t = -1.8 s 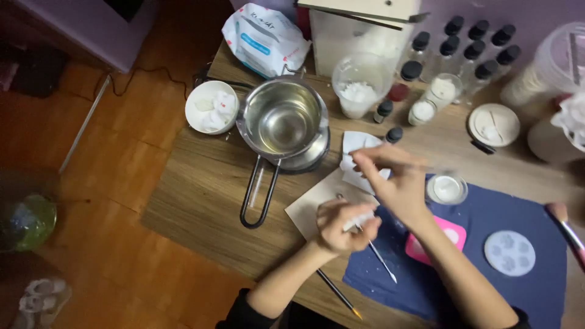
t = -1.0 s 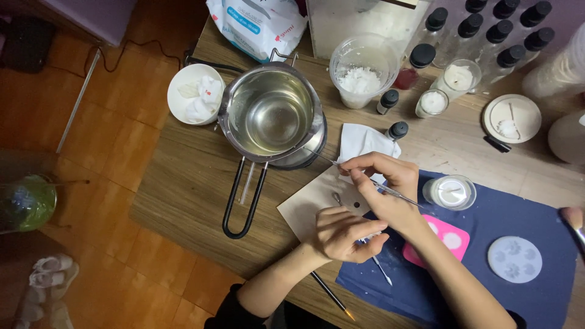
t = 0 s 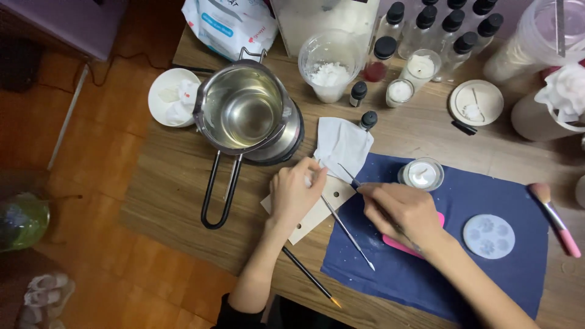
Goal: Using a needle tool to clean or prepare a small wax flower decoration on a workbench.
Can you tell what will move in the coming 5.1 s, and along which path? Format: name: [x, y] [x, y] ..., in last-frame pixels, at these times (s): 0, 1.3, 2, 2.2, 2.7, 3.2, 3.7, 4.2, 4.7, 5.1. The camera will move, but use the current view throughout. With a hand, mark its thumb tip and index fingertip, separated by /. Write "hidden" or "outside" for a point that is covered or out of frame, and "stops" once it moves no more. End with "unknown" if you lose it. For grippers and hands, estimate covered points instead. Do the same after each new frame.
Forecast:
small white wax flower: [309, 179] [305, 182] [302, 183] [303, 186] [303, 185] [303, 184] [304, 183] [307, 184] [316, 195] [303, 185]
thin metal needle tool: [360, 186] [384, 219] [367, 225] [370, 229] [374, 228] [372, 233] [371, 231] [372, 233] [415, 242] [376, 227]
white tissue wipe: [343, 148] [350, 163] [344, 157] [340, 154] [343, 159] [346, 168] [341, 166] [343, 165] [350, 175] [341, 162]
left hand: [326, 171]/[316, 172] [330, 178]/[327, 178] [321, 175]/[322, 177] [319, 172]/[321, 177] [317, 177]/[321, 177] [324, 190]/[323, 186] [324, 182]/[322, 184] [326, 181]/[324, 183] [339, 192]/[320, 203] [324, 172]/[320, 187]
right hand: [367, 195]/[363, 197] [369, 208]/[360, 209] [361, 219]/[352, 211] [360, 223]/[352, 215] [367, 225]/[358, 221] [364, 226]/[355, 222] [365, 231]/[354, 223] [367, 235]/[358, 221] [394, 234]/[379, 227] [366, 224]/[353, 209]

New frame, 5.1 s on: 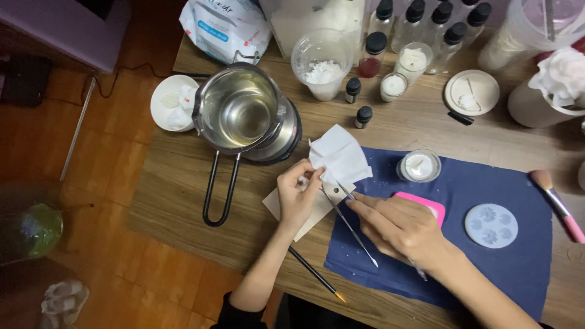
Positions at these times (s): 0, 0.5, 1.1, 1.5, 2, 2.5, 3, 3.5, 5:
small white wax flower: [303, 182] [305, 180] [289, 187] [277, 191] [288, 189] [297, 182] [303, 182] [305, 184] [311, 176]
thin metal needle tool: [374, 219] [356, 212] [303, 169] [313, 171] [305, 167] [302, 164] [300, 163] [300, 163] [294, 158]
white tissue wipe: [339, 158] [331, 156] [342, 145] stops
left hand: [323, 169]/[319, 184] [320, 168]/[317, 176] [301, 170]/[300, 174] [290, 177]/[293, 186] [300, 188]/[293, 187] [310, 180]/[305, 165] [325, 184]/[313, 159] [326, 185]/[315, 162] [330, 174]/[323, 158]
right hand: [364, 218]/[350, 203] [353, 215]/[340, 205] [307, 172]/[298, 168] [317, 176]/[304, 166] [309, 181]/[302, 170] [321, 185]/[316, 183] [322, 187]/[320, 183] [321, 187]/[320, 182] [321, 189]/[325, 188]

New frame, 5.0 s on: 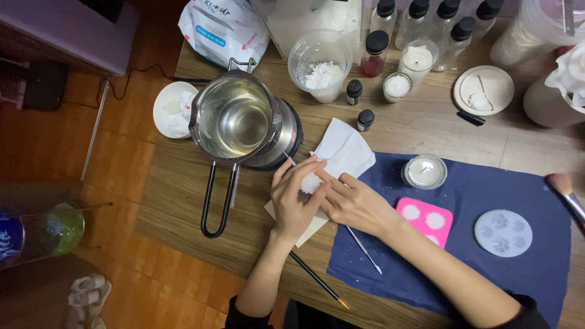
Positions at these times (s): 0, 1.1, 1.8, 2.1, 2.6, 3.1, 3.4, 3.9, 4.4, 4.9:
small white wax flower: [310, 184] [280, 194] [286, 207] [282, 196] [290, 195] [288, 189] [285, 210] [336, 189] [338, 190] [321, 192]
thin metal needle tool: [293, 164] [304, 176] [325, 163] [324, 162] [311, 174] [295, 168] [298, 166] [298, 163] [300, 160] [293, 161]
left hand: [329, 181]/[321, 165] [294, 188]/[288, 171] [296, 209]/[287, 185] [296, 201]/[286, 175] [299, 201]/[286, 171] [294, 194]/[290, 169] [299, 215]/[293, 180] [362, 202]/[354, 147] [356, 190]/[348, 164] [343, 189]/[330, 169]
right hand: [320, 196]/[326, 195] [321, 190]/[300, 175] [319, 183]/[310, 174] [319, 187]/[320, 184] [323, 205]/[306, 190] [312, 195]/[295, 181] [314, 194]/[300, 178] [313, 209]/[330, 201] [325, 194]/[338, 195] [321, 194]/[330, 198]

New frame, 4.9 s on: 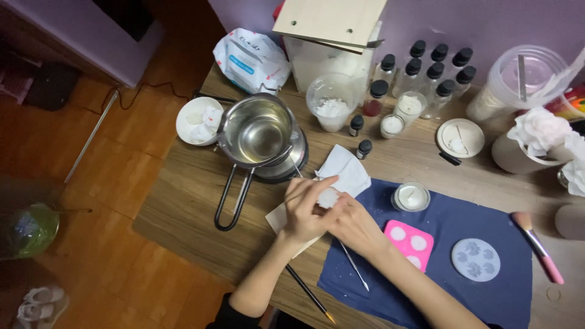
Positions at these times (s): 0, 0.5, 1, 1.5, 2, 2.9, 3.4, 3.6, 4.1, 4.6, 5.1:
small white wax flower: [327, 197] [324, 206] [318, 202] [320, 204] [320, 204] [320, 204] [322, 202] [323, 203] [324, 208] [328, 239] [333, 217]
thin metal needle tool: [300, 175] [391, 216] [365, 251] [360, 249] [360, 248] [357, 247] [357, 244] [357, 245] [393, 219] [315, 188] [301, 182]
left hand: [346, 197]/[337, 178] [342, 200]/[329, 186] [335, 197]/[321, 180] [337, 199]/[323, 181] [339, 200]/[324, 183] [338, 197]/[321, 179] [337, 195]/[322, 179] [337, 195]/[323, 180] [344, 207]/[332, 186] [345, 239]/[347, 220] [344, 217]/[346, 200]
right hand: [321, 206]/[329, 212] [392, 221]/[385, 217] [376, 273]/[367, 255] [373, 267]/[361, 251] [371, 265]/[361, 251] [372, 264]/[360, 252] [376, 261]/[358, 247] [377, 260]/[359, 248] [393, 223]/[382, 220] [335, 226]/[317, 194] [316, 208]/[306, 191]

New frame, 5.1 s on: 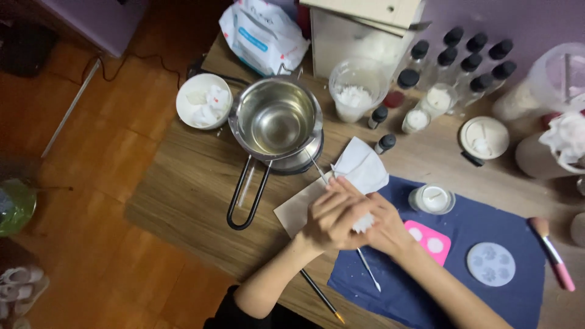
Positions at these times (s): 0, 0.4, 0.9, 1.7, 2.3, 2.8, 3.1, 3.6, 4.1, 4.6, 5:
small white wax flower: [362, 222] [352, 196] [349, 189] stops
thin metal needle tool: [327, 182] [314, 165] [311, 159] hidden hidden hidden hidden hidden hidden hidden hidden
left hand: [375, 223]/[376, 204] [368, 198]/[364, 189] [365, 194]/[360, 185] stops
right hand: [344, 212]/[333, 192] [342, 215]/[347, 213] [345, 209]/[346, 192] [339, 216]/[331, 208] [341, 208]/[332, 195] [342, 209]/[335, 200] [342, 209]/[337, 205] stops

